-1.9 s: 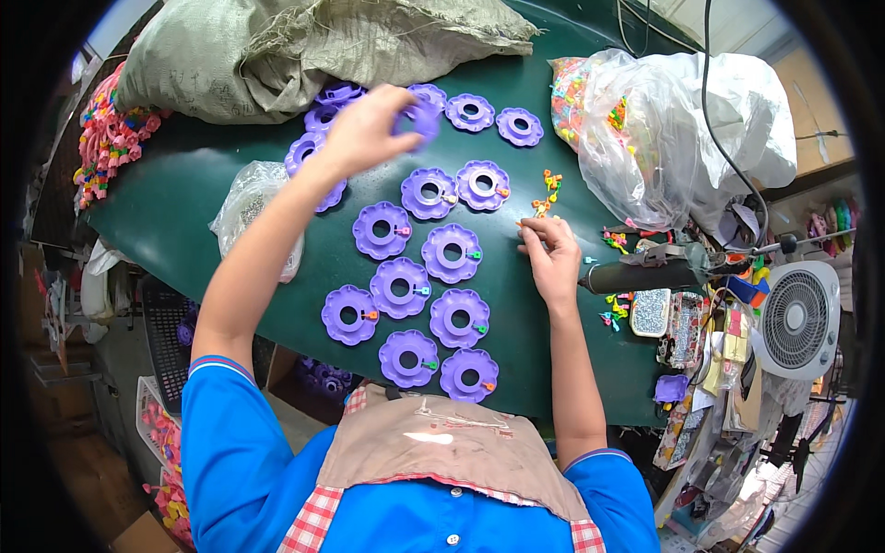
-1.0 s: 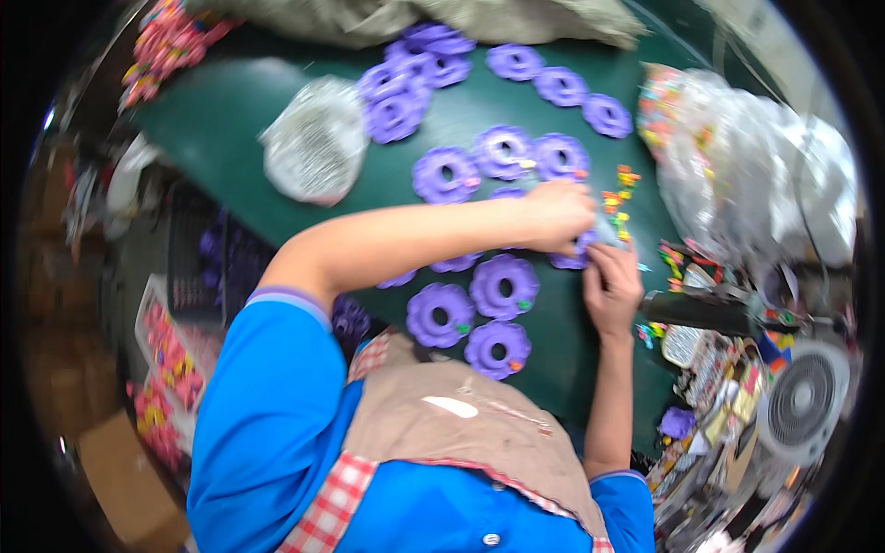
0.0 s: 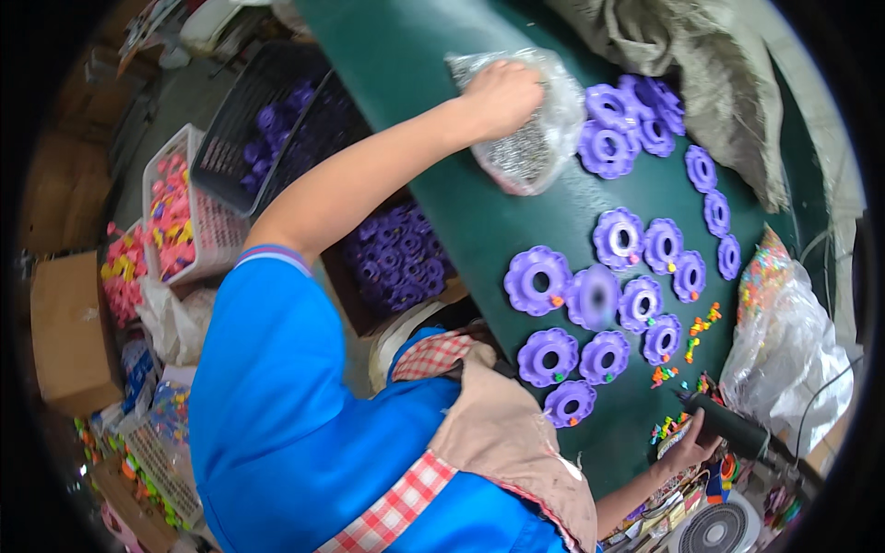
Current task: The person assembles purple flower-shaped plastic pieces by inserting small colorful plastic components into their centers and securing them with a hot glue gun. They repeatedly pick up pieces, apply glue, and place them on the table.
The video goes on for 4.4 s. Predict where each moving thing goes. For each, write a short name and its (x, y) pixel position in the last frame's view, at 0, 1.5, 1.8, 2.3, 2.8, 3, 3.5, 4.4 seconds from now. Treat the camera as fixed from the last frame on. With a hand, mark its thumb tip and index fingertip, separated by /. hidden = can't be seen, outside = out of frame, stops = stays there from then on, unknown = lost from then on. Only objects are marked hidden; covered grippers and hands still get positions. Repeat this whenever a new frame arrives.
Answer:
black electric screwdriver: (733, 429) (731, 465) (738, 450) (755, 423) (773, 399) (779, 379) (765, 304) (792, 349)
left hand: (520, 112)/(519, 100) (514, 123)/(507, 118) (512, 128)/(501, 123) (570, 293)/(570, 278) (573, 339)/(582, 324) (585, 330)/(591, 318) (622, 267)/(623, 255) (611, 307)/(616, 296)
right hand: (699, 415)/(722, 408) (670, 413)/(697, 395) (671, 401)/(701, 384) (674, 387)/(713, 368) (674, 392)/(712, 370) (670, 371)/(713, 358) (690, 285)/(727, 275) (720, 365)/(754, 344)

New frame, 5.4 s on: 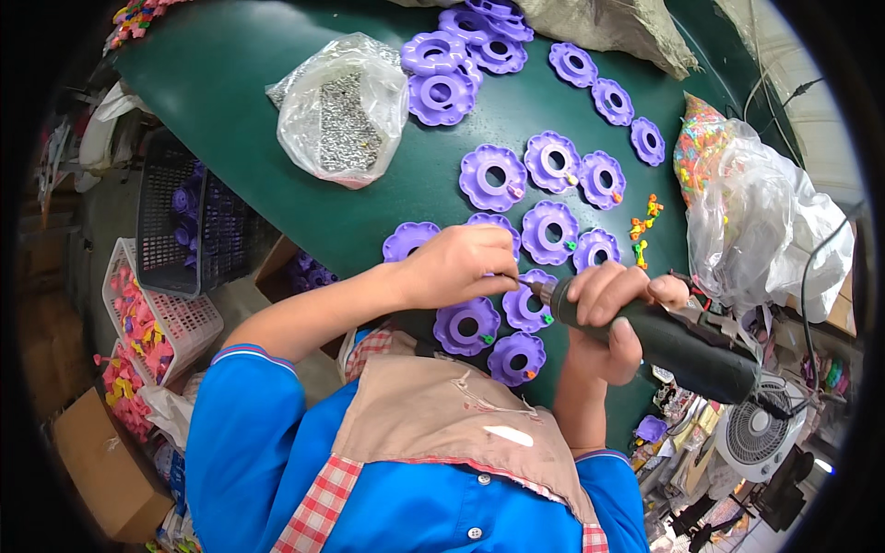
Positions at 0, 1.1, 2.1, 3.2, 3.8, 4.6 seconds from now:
black electric screwdriver: (664, 340) (554, 323) (633, 406) (634, 423) (649, 415) (662, 423)
left hand: (507, 295)/(500, 278) (439, 253)/(438, 248) (469, 325)/(472, 319) (493, 356)/(493, 348) (542, 336)/(540, 324) (539, 348)/(535, 338)
right hand: (610, 324)/(657, 272) (468, 297)/(506, 266) (595, 412)/(647, 354) (579, 420)/(623, 378) (603, 386)/(650, 365) (630, 413)/(667, 379)

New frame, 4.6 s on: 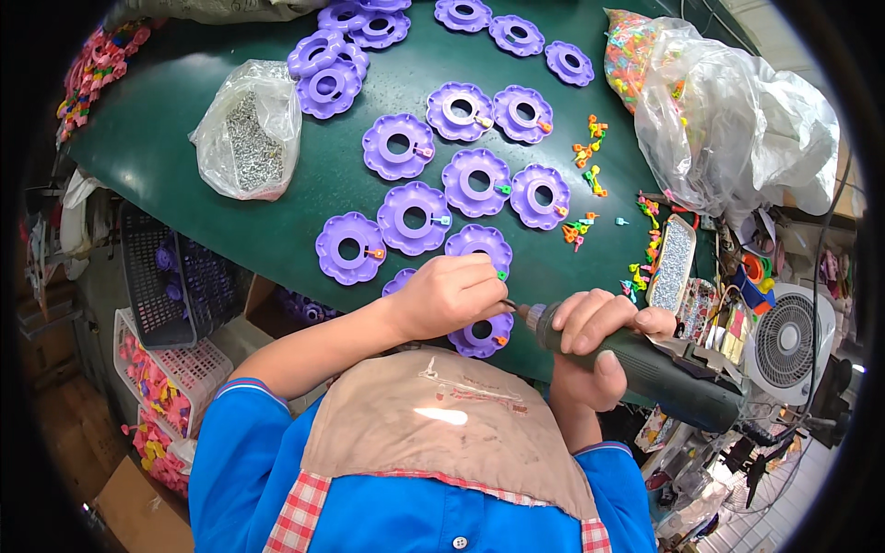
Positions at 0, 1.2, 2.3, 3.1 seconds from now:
black electric screwdriver: (647, 368) (629, 332) (613, 293) (631, 296)
left hand: (500, 310)/(489, 300) (492, 306)/(480, 290) (291, 146)/(278, 145) (279, 150)/(273, 150)
right hand: (599, 363)/(642, 311) (591, 328)/(632, 274) (591, 300)/(632, 261) (569, 290)/(604, 240)

